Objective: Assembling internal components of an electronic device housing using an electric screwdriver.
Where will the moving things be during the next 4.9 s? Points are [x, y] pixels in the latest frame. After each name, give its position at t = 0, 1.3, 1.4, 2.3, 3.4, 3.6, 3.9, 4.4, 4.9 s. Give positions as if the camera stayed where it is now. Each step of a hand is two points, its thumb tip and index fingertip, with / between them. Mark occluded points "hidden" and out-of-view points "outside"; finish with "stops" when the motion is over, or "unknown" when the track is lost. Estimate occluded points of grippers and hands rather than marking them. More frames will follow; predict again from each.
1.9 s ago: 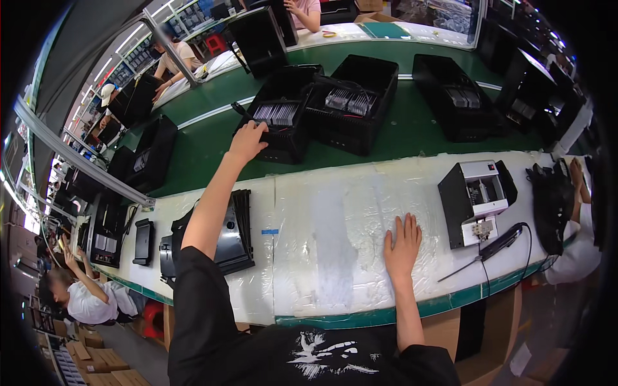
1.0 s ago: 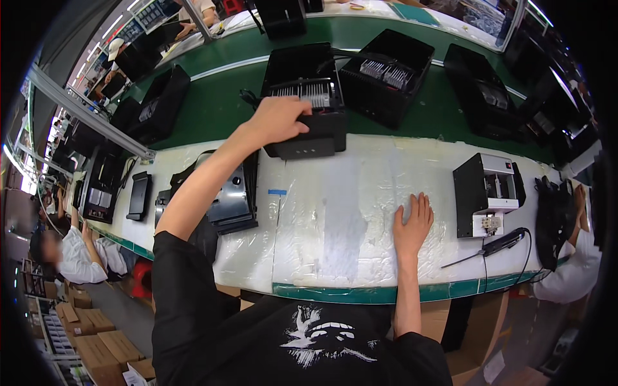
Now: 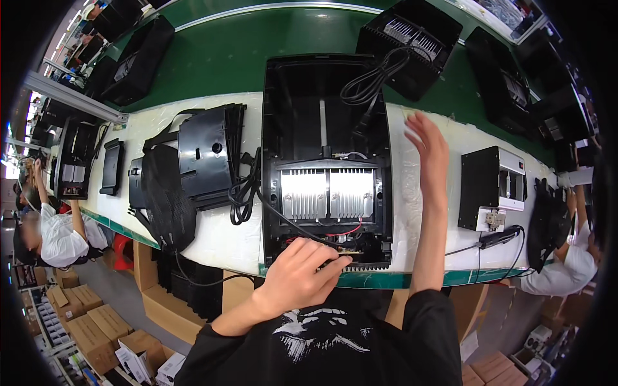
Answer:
black device housing with heat sinks: [326, 162] [326, 165] [326, 165] [332, 162] [335, 162] [334, 162] [333, 162] [336, 161] [340, 162]
bundled black power cord: [245, 191] [255, 170] [255, 170] [476, 127] [500, 255] [497, 236] [456, 219] [459, 221] [440, 265]
left hand: [336, 270]/[347, 261] [252, 190]/[248, 171] [254, 192]/[250, 173] [364, 244]/[380, 214] [376, 251]/[381, 242] [374, 250]/[380, 240] [379, 260]/[388, 233] [375, 270]/[396, 230] [377, 271]/[401, 232]
right hand: [426, 119]/[417, 112] [401, 140]/[391, 125] [396, 144]/[386, 129] [487, 153]/[433, 91] [516, 274]/[529, 248] [505, 251]/[503, 201] [449, 235]/[451, 201] [465, 244]/[427, 246] [464, 309]/[429, 303]

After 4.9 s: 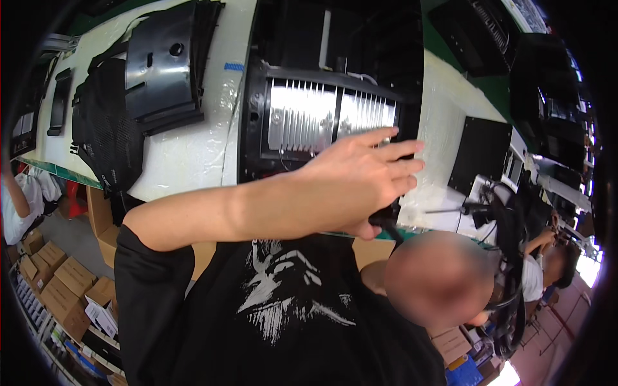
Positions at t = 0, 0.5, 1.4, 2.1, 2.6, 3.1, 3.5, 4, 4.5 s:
black device housing with heat sinks: [334, 82] [332, 80] [331, 81] [332, 80] [335, 83] [334, 84] [338, 85] [331, 81] [343, 115]
bundled black power cord: [509, 261] [524, 214] [452, 182] [449, 161] [447, 160] [448, 156] [443, 157] [436, 167] [436, 167]
left hand: [373, 224]/[409, 181] [399, 224]/[411, 210] [362, 210]/[379, 194] [359, 211]/[366, 200] [367, 206]/[371, 196] [356, 204]/[364, 198] [358, 200]/[368, 195] [248, 104]/[232, 61] [259, 126]/[248, 78]
right hand: [493, 301]/[460, 288] [508, 302]/[473, 278] [400, 216]/[425, 207] [395, 214]/[418, 224] [398, 212]/[420, 221] [393, 204]/[409, 211] [387, 201]/[395, 201] [388, 197]/[387, 173] [406, 202]/[392, 195]

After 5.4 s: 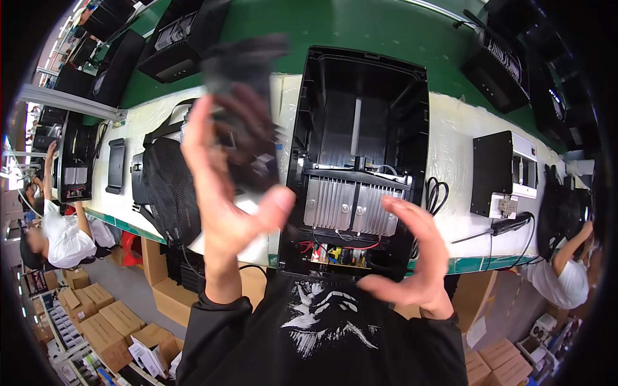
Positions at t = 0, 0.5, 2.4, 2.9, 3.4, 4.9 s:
black device housing with heat sinks: [356, 170] [356, 170] [356, 170] [355, 171] [365, 156] [375, 154]
black plastic partition panel: [246, 111] [402, 79] [358, 156] [358, 156] [371, 138] [377, 134]
black electric screwdriver: [510, 224] [510, 224] [510, 224] [509, 224] [563, 296] hidden
left hand: [291, 192]/[211, 101] [293, 155]/[278, 119] [288, 160]/[293, 128] [291, 204]/[283, 153] [294, 208]/[290, 155] [312, 198]/[319, 156]
right hand: [368, 267]/[397, 205] [460, 138]/[474, 109] [525, 171]/[535, 159] [515, 213]/[511, 225] unknown

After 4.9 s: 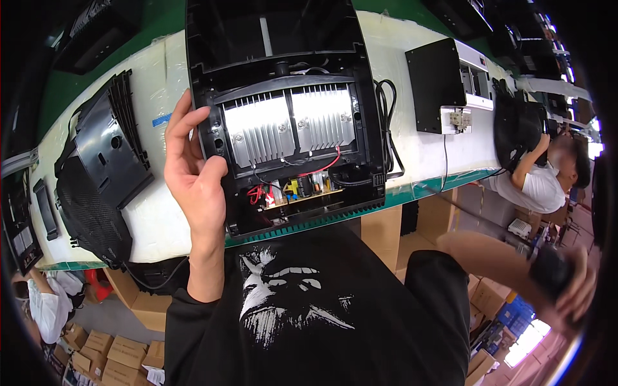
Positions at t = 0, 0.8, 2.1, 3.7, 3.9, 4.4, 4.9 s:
black device housing with heat sinks: [282, 85] [283, 85] hidden [280, 83] [279, 84] [267, 91] [259, 95]
black plastic partition panel: [276, 60] [276, 60] hidden [280, 59] [274, 62] [261, 68] [268, 57]
black electric screwdriver: [558, 280] [483, 281] [484, 265] [560, 128] [554, 100] [582, 248] [444, 354]

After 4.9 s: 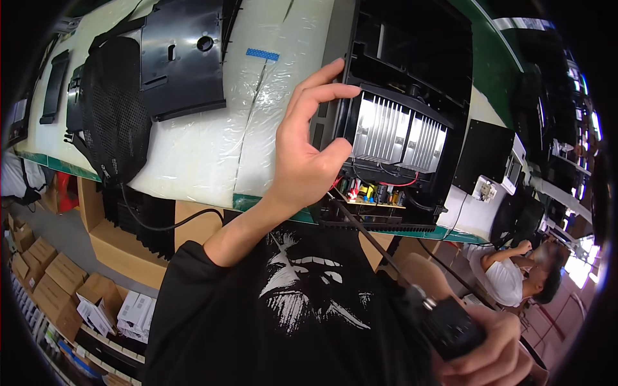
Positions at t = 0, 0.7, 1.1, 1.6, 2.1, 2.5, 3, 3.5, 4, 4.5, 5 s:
black device housing with heat sinks: [406, 101] [396, 100] [400, 102] [393, 95] [392, 98] [393, 92] [390, 90] [397, 132] [394, 140] [420, 147] [387, 147]
bundled black power cord: hidden hidden hidden hidden hidden hidden [354, 205] [259, 150] [263, 113] [273, 73] [273, 73]
black plastic partition panel: [410, 72] [400, 71] [408, 74] [403, 70] [396, 69] [404, 71] [416, 87] [395, 132] [391, 151] [422, 161] [385, 163]
black electric screwdriver: [468, 347] [404, 301] [408, 307] [398, 310] [398, 303] [459, 319] [513, 310] [517, 282] [549, 236] [546, 215] [541, 230]
left hand: [335, 137]/[355, 95] [337, 139]/[356, 102] [331, 141]/[355, 98] [342, 140]/[364, 112] [342, 142]/[363, 115] [331, 129]/[333, 61] [331, 18]/[387, 13] [430, 57]/[448, 91] [445, 116]/[443, 141] [366, 191]/[404, 128] [314, 203]/[316, 114]
right hand: outside outside/[508, 357] outside/[516, 370] [388, 331]/[388, 336] [367, 326]/[391, 323] [445, 361]/[470, 335] [504, 351]/[531, 328] [510, 311]/[525, 271] [559, 255]/[551, 221] [562, 223]/[553, 205] unknown

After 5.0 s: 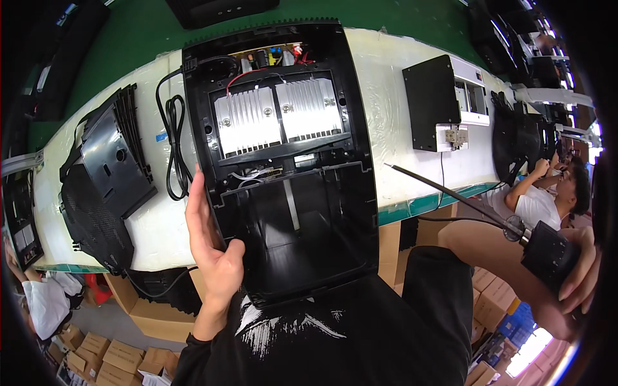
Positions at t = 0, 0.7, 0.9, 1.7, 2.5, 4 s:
black device housing with heat sinks: [284, 162] [277, 163] [279, 171] [279, 177] [286, 172] [272, 154]
black plastic partition panel: [290, 179] [285, 191] [290, 202] [292, 209] [291, 201] [283, 178]
black electric screwdriver: [533, 155] [505, 241] [482, 224] [461, 205] [456, 199] [553, 140]
left hand: [238, 244]/[197, 175] [235, 251]/[204, 197] [230, 257]/[213, 239] [226, 259]/[210, 251] [232, 249]/[217, 245] [223, 245]/[205, 222]

